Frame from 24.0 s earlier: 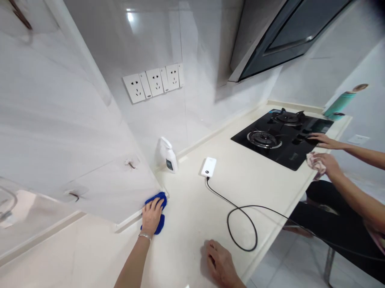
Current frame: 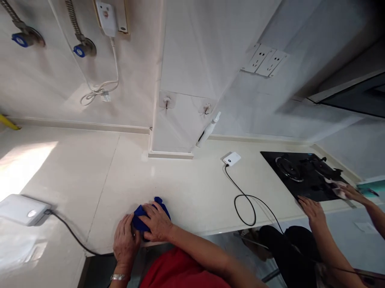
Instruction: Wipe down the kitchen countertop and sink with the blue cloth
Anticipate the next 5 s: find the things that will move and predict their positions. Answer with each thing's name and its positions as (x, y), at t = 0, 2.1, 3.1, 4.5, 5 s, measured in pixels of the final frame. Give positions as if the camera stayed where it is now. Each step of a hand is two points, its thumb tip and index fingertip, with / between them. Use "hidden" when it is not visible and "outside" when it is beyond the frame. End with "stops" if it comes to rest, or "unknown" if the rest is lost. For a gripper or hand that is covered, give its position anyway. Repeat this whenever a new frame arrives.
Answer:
blue cloth: (150, 216) (184, 202) (184, 202) (181, 208) (143, 225)
right hand: (142, 235)/(137, 216) (228, 282)/(227, 283) (217, 255)/(215, 256) (174, 208)/(172, 195) (132, 233)/(126, 220)

